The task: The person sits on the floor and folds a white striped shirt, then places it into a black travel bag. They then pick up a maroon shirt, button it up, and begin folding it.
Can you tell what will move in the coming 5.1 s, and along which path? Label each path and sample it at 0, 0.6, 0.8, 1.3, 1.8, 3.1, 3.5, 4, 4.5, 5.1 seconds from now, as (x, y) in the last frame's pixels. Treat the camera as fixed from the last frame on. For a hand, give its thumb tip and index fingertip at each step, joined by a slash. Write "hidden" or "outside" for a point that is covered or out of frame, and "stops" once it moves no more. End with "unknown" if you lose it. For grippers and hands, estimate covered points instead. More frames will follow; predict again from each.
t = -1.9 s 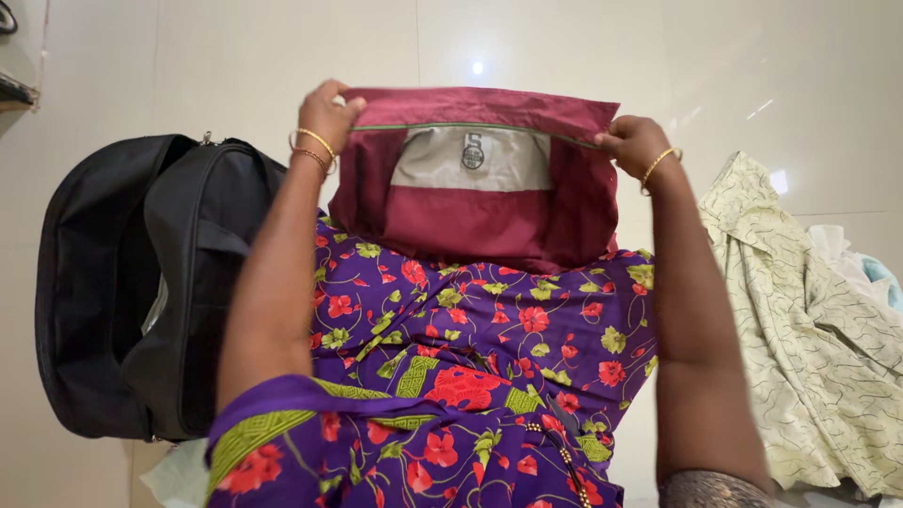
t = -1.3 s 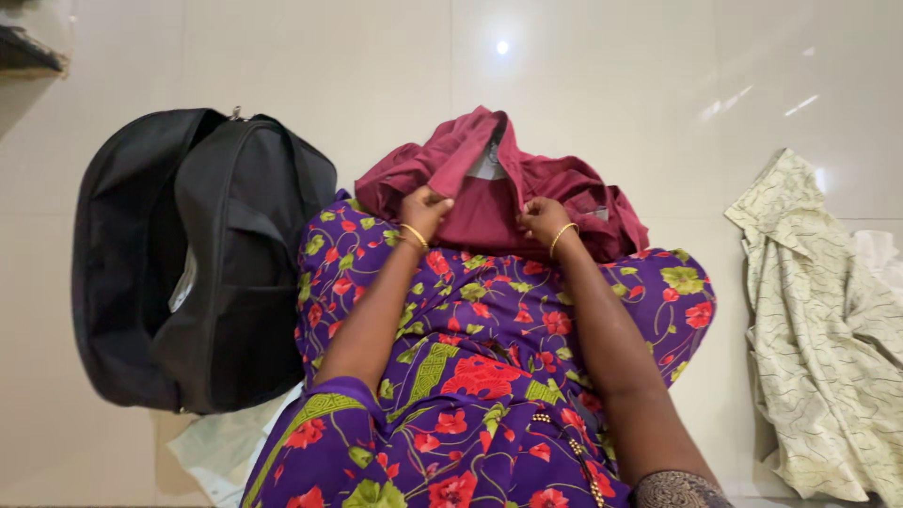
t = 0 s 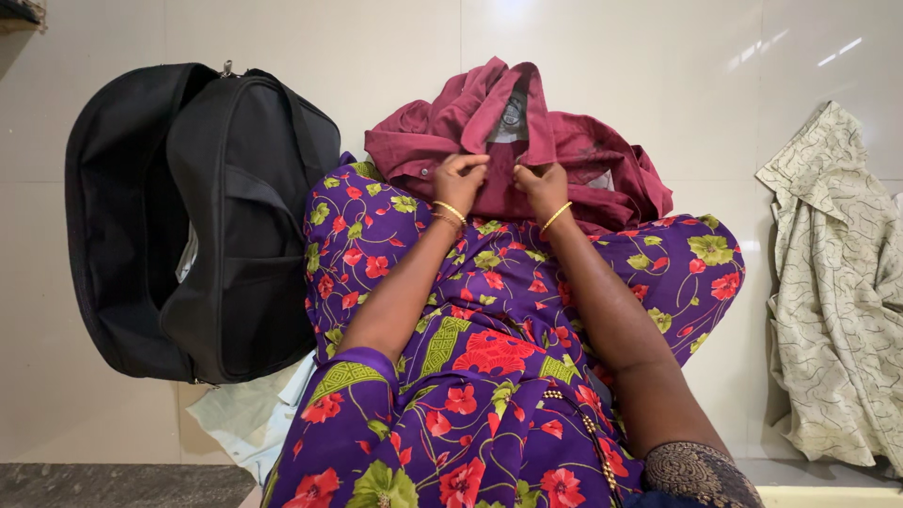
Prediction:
left hand: (483, 167)/(486, 158) (493, 170)/(494, 162) (493, 170)/(492, 159) (496, 173)/(497, 167) (494, 171)/(495, 162) (492, 172)/(486, 169) (495, 170)/(488, 162) (492, 168)/(485, 164) (494, 171)/(486, 168) (498, 175)/(502, 166)

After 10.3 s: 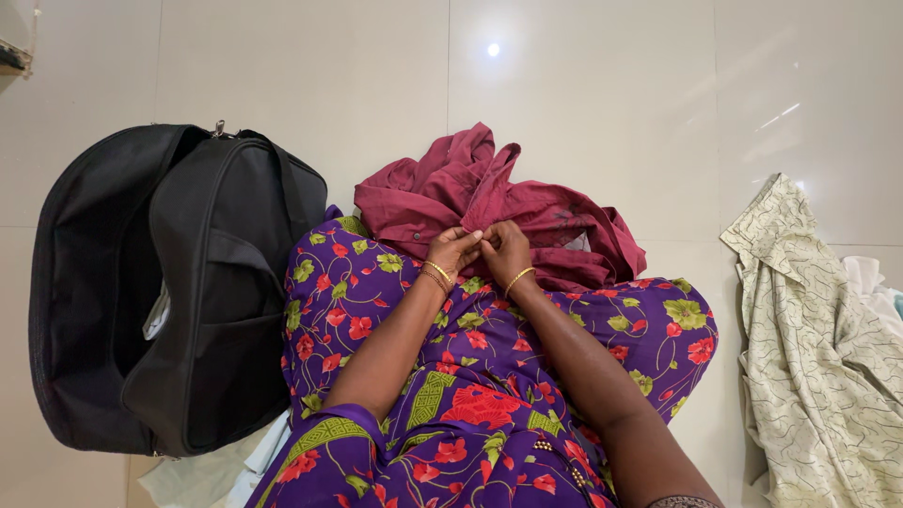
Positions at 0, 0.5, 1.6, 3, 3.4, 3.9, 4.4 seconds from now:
left hand: (475, 234)/(473, 233) (473, 233)/(466, 229) (477, 234)/(470, 228) (478, 229)/(468, 207) (480, 227)/(473, 208) (450, 213)/(447, 196) (455, 237)/(459, 232)
right hand: (484, 240)/(489, 237) (482, 241)/(487, 235) (485, 239)/(492, 236) (489, 231)/(489, 231) (495, 234)/(493, 231) (523, 226)/(521, 219) (501, 266)/(497, 251)

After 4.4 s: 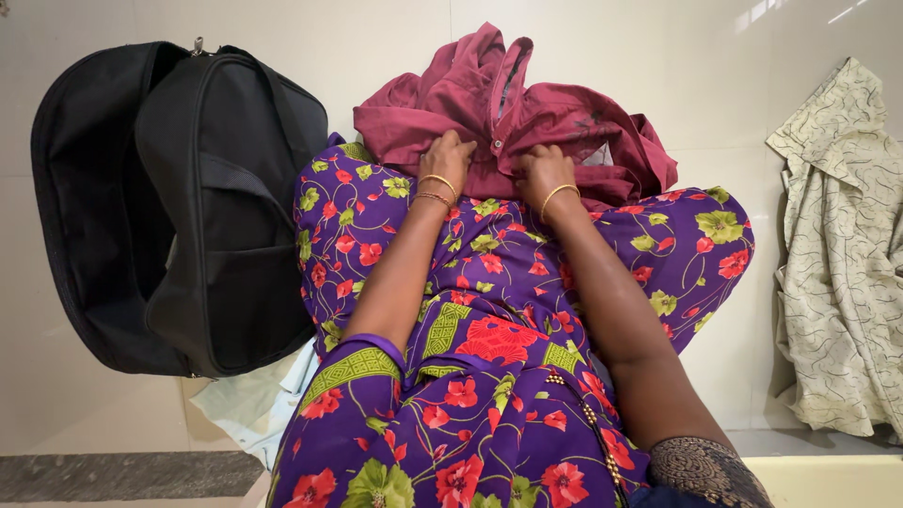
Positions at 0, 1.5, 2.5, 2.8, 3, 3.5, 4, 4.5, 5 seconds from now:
left hand: (469, 153)/(473, 148) (486, 196)/(517, 156) (491, 184)/(491, 174) (499, 195)/(498, 183) (497, 185)/(497, 183) (492, 183)/(493, 180) (505, 180)/(505, 176) stops
right hand: (520, 184)/(515, 168) (538, 186)/(536, 183) (524, 176)/(526, 175) (519, 184)/(523, 180) (516, 189)/(519, 183) (516, 195)/(520, 186) (512, 179)/(514, 176) stops

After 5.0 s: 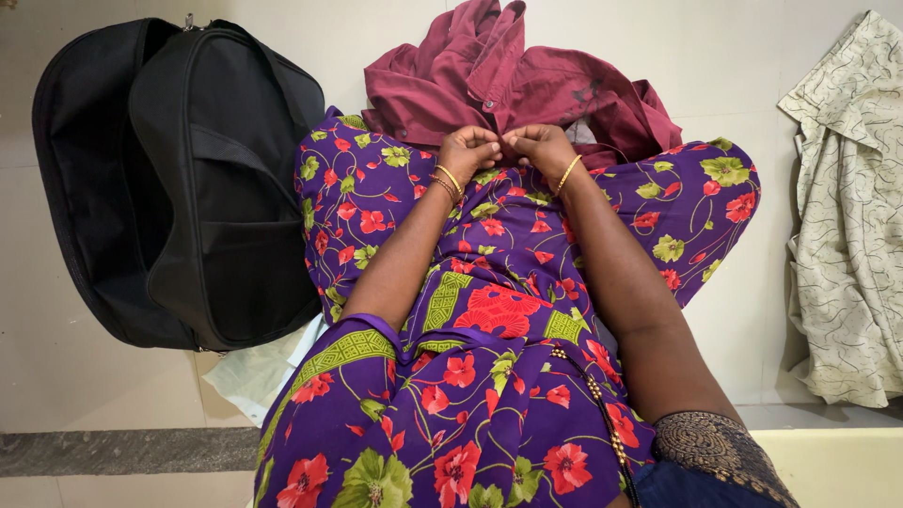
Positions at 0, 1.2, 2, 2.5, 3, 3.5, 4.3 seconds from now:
left hand: (496, 144)/(495, 139) (493, 142)/(490, 137) (494, 138)/(490, 125) (494, 144)/(490, 127) (499, 142)/(493, 122) (511, 142)/(507, 122) (504, 140)/(498, 123)

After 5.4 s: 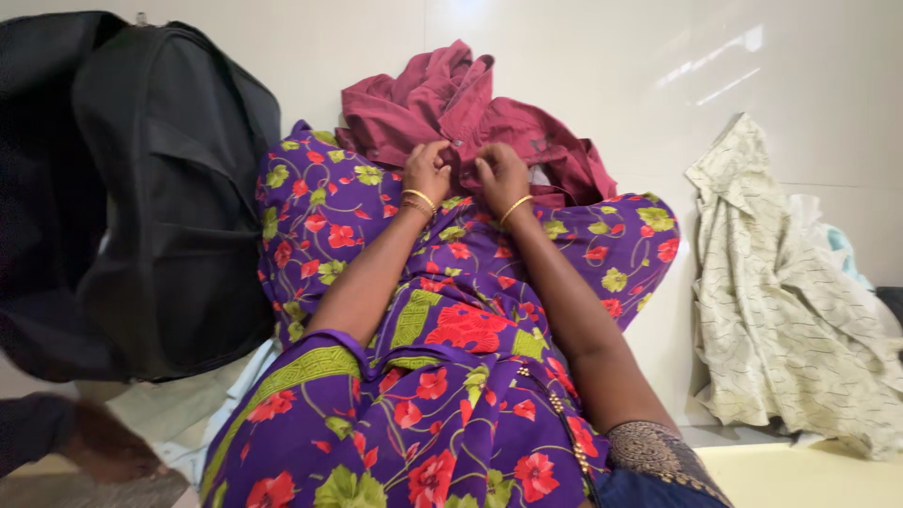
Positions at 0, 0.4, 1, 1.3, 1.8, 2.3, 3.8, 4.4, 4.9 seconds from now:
left hand: (447, 169)/(446, 145) (427, 165)/(433, 151) (441, 162)/(443, 153) (438, 166)/(440, 165) (434, 165)/(434, 164) (443, 165)/(448, 168) (469, 177)/(471, 171) stops
right hand: (480, 160)/(483, 154) (462, 164)/(462, 147) (503, 114)/(513, 73) (537, 155)/(537, 145) (504, 179)/(501, 173) (506, 190)/(511, 187) (481, 181)/(482, 178) stops

